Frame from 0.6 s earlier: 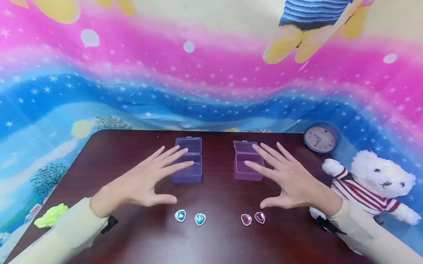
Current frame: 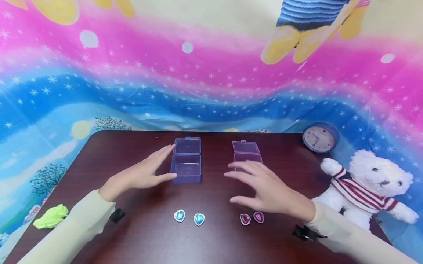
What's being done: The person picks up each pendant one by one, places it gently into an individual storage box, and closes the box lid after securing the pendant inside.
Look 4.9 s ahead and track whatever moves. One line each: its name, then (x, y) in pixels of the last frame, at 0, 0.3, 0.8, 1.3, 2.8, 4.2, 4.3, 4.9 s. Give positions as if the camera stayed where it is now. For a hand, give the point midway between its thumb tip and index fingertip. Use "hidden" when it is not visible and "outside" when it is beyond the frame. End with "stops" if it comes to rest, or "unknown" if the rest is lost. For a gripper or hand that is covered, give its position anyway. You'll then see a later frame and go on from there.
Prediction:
blue heart pendant: (199, 219) (199, 219) (199, 219) (199, 217) (204, 178) (193, 167) stops
right hand: (225, 187) (209, 202) (193, 218) (194, 219) (199, 180) (187, 169) stops

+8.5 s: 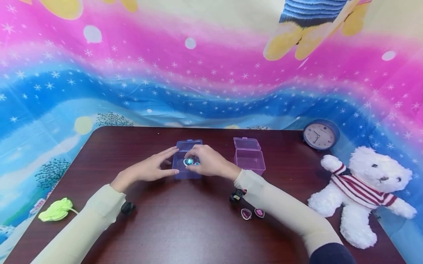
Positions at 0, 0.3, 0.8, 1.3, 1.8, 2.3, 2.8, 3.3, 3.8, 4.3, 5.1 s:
blue heart pendant: (188, 162) (187, 162) (185, 162) (185, 164) (180, 170) stops
pink heart pendant: (260, 213) (260, 213) (260, 213) (260, 213) (260, 213) (260, 213) (260, 213) (260, 213) (260, 210) (261, 179) (255, 162)
left hand: (175, 159) (175, 159) (175, 159) (175, 159) (175, 159) (192, 155) (240, 156) stops
right hand: (182, 164) (181, 164) (179, 165) (179, 165) (184, 162) (220, 164) (255, 181) (255, 206) (253, 211) (255, 181) (250, 163)

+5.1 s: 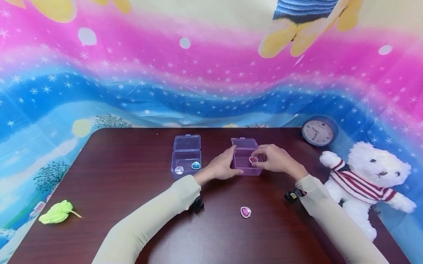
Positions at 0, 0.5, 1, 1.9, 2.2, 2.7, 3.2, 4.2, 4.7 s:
pink heart pendant: (246, 212) (246, 212) (246, 212) (247, 211) (248, 203) (249, 172) (245, 158) (243, 158) (240, 164)
right hand: (248, 162) (248, 162) (249, 163) (241, 213) (242, 205) (244, 173) (241, 159) (238, 161) (237, 162)

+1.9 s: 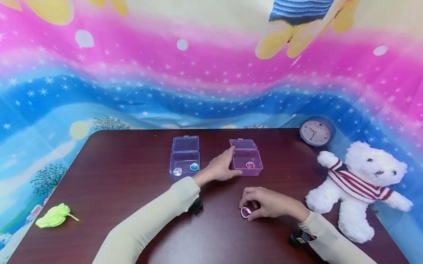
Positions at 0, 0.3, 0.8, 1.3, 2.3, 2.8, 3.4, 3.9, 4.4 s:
pink heart pendant: (246, 212) (247, 204) (247, 172) (244, 158) (241, 159) (239, 165) stops
right hand: (240, 214) (240, 206) (242, 174) (239, 160) (236, 161) (235, 163) (252, 139) (251, 141) (255, 138)

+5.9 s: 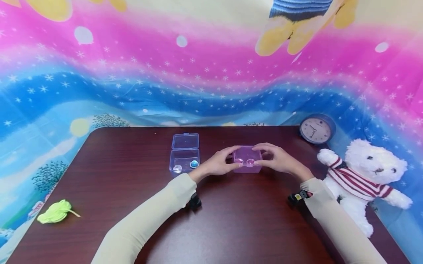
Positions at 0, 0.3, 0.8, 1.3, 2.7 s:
left hand: (239, 156) (239, 156) (205, 148) (166, 157) (171, 158)
right hand: (249, 157) (250, 157) (216, 151) (193, 138) (189, 137)

